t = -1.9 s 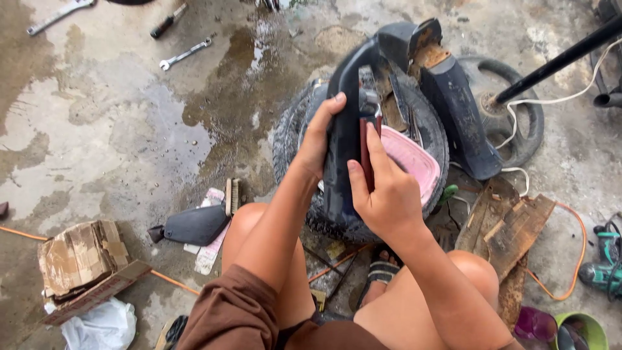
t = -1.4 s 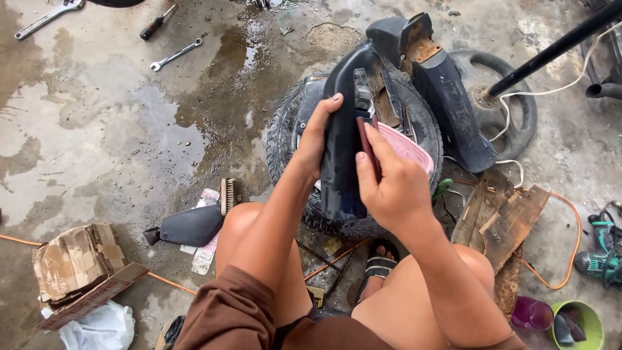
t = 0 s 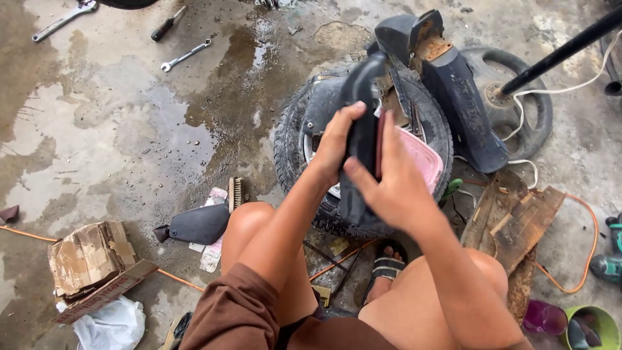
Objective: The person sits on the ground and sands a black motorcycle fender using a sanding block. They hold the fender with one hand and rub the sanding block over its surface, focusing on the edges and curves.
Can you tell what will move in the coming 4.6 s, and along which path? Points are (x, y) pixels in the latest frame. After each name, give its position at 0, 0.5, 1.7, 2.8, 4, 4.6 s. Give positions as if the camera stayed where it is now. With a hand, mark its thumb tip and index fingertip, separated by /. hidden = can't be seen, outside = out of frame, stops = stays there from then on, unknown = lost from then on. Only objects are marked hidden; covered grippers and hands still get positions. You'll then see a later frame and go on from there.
dark red sandpaper block: (380, 140) (383, 144) (384, 136) (372, 145) (382, 133) (390, 130)
left hand: (362, 104)/(364, 116) (385, 112)/(372, 106) (373, 112)/(365, 107) (366, 105)/(359, 107) (368, 113)/(361, 112) (377, 121)/(371, 115)
right hand: (344, 164)/(387, 110) (349, 159)/(388, 114) (354, 149)/(390, 108) (345, 167)/(376, 116) (361, 150)/(386, 107) (368, 136)/(393, 97)

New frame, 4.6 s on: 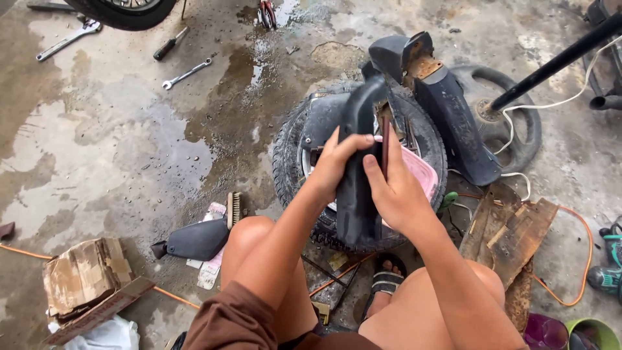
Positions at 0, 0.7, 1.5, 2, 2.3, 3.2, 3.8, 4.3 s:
black plastic motorcycle fender: (358, 161) (347, 147) (362, 144) (354, 162) (358, 167) (350, 156) (355, 151) (356, 145)
dark red sandpaper block: (385, 146) (376, 147) (393, 137) (382, 148) (395, 133) (398, 154) (377, 138) (379, 133)
left hand: (373, 138)/(367, 132) (351, 109)/(362, 123) (379, 142)/(366, 112) (371, 170)/(366, 113) (367, 174)/(364, 117) (357, 150)/(352, 111) (365, 154)/(342, 105) (372, 147)/(343, 103)
right hand: (364, 152)/(387, 115) (363, 160)/(374, 118) (381, 142)/(389, 111) (388, 160)/(373, 136) (387, 159)/(378, 133) (385, 162)/(383, 129) (382, 154)/(380, 118) (366, 145)/(384, 110)

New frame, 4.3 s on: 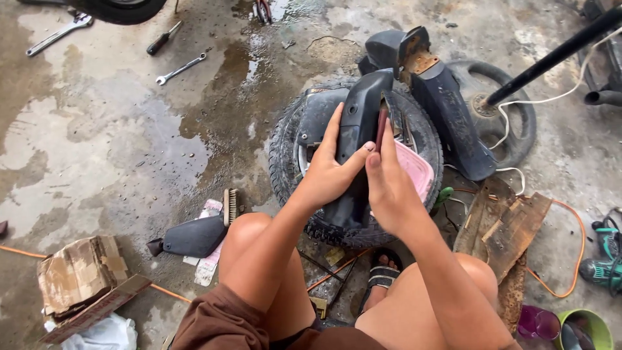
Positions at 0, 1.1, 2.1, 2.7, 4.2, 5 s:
black plastic motorcycle fender: (358, 142) (361, 147) (349, 148) (349, 149) (358, 154) (361, 160)
dark red sandpaper block: (381, 130) (386, 141) (386, 146) (368, 144) (382, 151) (390, 141)
left hand: (374, 144)/(345, 99) (382, 151)/(350, 105) (347, 126)/(334, 100) (357, 129)/(337, 102) (372, 138)/(353, 113) (376, 148)/(354, 118)
right hand: (369, 142)/(386, 107) (362, 164)/(387, 138) (376, 158)/(384, 123) (355, 155)/(362, 120) (352, 171)/(377, 133) (365, 145)/(391, 123)

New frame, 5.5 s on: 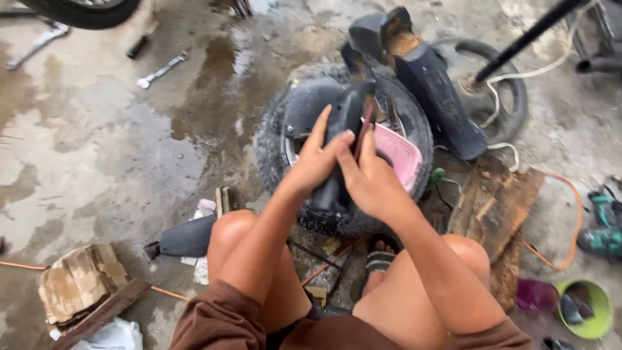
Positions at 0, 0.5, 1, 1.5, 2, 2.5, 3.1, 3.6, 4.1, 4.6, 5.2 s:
black plastic motorcycle fender: (340, 144) (334, 140) (333, 135) (330, 142) (337, 144) (340, 134) (334, 131) (335, 129) (333, 128) (336, 131) (325, 126)
dark red sandpaper block: (364, 130) (419, 107) (394, 134) (357, 117) (361, 116) (369, 108) (357, 130) (357, 133) (356, 132) (363, 133) (347, 139)
left hand: (350, 133)/(330, 104) (332, 119)/(328, 92) (327, 119)/(321, 89) (330, 123)/(320, 92) (341, 126)/(328, 95) (347, 130)/(324, 92) (343, 123)/(319, 91) (342, 119)/(318, 87) (340, 119)/(316, 89) (346, 125)/(321, 90) (331, 120)/(308, 84)
right hand: (335, 141)/(366, 122) (417, 115)/(412, 111) (374, 137)/(382, 125) (332, 146)/(348, 97) (348, 132)/(356, 94) (350, 121)/(364, 93) (332, 147)/(359, 119) (328, 152)/(356, 123) (330, 144)/(357, 118) (333, 143)/(362, 118) (312, 163)/(350, 122)

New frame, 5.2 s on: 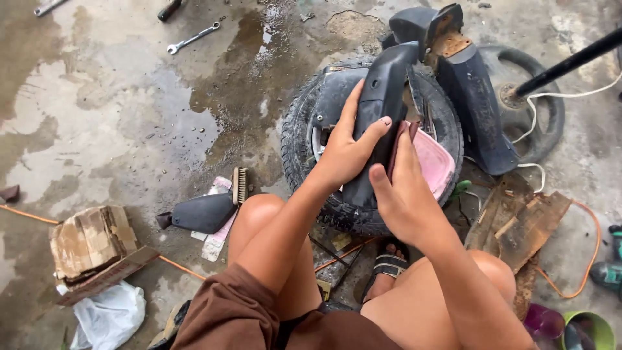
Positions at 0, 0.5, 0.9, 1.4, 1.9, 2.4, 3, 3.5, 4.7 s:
black plastic motorcycle fender: (375, 122) (380, 131) (384, 130) (388, 138) (382, 139) (376, 126) (387, 137) (376, 130) (374, 126)
dark red sandpaper block: (401, 140) (407, 139) (419, 119) (434, 118) (443, 130) (407, 126) (422, 111) (407, 119) (410, 114)
left hand: (386, 117)/(363, 75) (401, 136)/(371, 90) (404, 132)/(372, 89) (396, 126)/(386, 88) (382, 128)/(392, 91) (385, 135)/(364, 78) (411, 143)/(383, 95) (397, 124)/(364, 94) (389, 125)/(364, 90)
right hand: (366, 162)/(401, 122) (367, 168)/(404, 122) (395, 131)/(416, 105) (426, 140)/(435, 95) (431, 142)/(426, 117) (407, 144)/(399, 111) (400, 128)/(416, 98) (382, 133)/(403, 110) (394, 125)/(401, 106)

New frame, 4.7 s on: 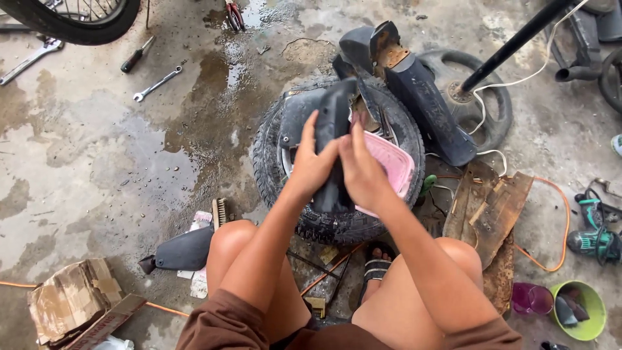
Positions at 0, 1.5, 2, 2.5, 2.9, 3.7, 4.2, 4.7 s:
black plastic motorcycle fender: (331, 140) (336, 141) (337, 141) (333, 136) (357, 151) (338, 137) (338, 138) (343, 139)
dark red sandpaper block: (356, 124) (356, 126) (360, 134) (359, 131) (393, 121) (363, 121) (364, 120) (370, 121)
left hand: (342, 137)/(317, 109) (347, 139)/(319, 109) (350, 140)/(322, 108) (343, 142)/(319, 106) (360, 150)/(346, 112) (342, 137)/(324, 103) (338, 128)/(328, 112) (342, 130)/(332, 111)
right hand: (339, 137)/(350, 119) (334, 135)/(355, 110) (333, 148)/(355, 120) (331, 142)/(355, 111) (395, 122)/(404, 98) (340, 151)/(360, 110) (334, 145)/(361, 113) (336, 150)/(366, 112)

